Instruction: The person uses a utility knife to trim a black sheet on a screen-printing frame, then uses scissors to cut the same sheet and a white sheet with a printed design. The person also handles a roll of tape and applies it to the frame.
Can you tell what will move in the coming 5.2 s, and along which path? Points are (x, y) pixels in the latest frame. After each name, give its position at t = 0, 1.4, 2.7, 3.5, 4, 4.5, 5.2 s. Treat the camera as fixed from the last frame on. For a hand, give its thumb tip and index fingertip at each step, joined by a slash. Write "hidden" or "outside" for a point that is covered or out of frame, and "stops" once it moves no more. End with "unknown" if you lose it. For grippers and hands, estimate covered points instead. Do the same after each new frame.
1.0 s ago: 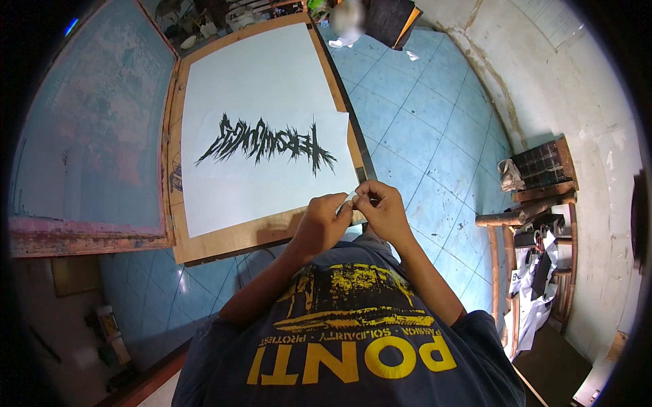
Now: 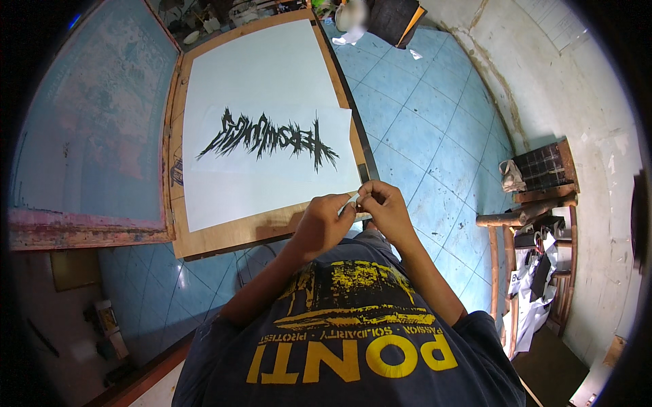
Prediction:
small roll of clear tape: (351, 201) (354, 197) (324, 177) (338, 175) (346, 179) hidden hidden
left hand: (352, 208)/(352, 206) (349, 209)/(353, 191) (316, 173)/(332, 165) (341, 185)/(346, 166) (341, 186)/(347, 158) (345, 186)/(352, 157) (340, 188)/(347, 159)
right hand: (359, 199)/(358, 199) (358, 192)/(354, 197) (399, 228)/(401, 226) (343, 179)/(346, 173) (350, 177)/(349, 173) stops

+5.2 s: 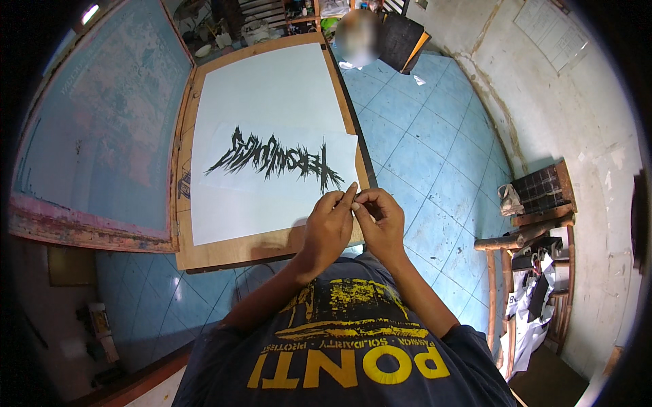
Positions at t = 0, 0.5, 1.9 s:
small roll of clear tape: hidden (356, 207) (346, 224)
left hand: (348, 212)/(355, 185) (347, 214)/(358, 190) (341, 216)/(352, 202)
right hand: (356, 205)/(357, 200) (356, 206)/(361, 201) (352, 218)/(353, 211)

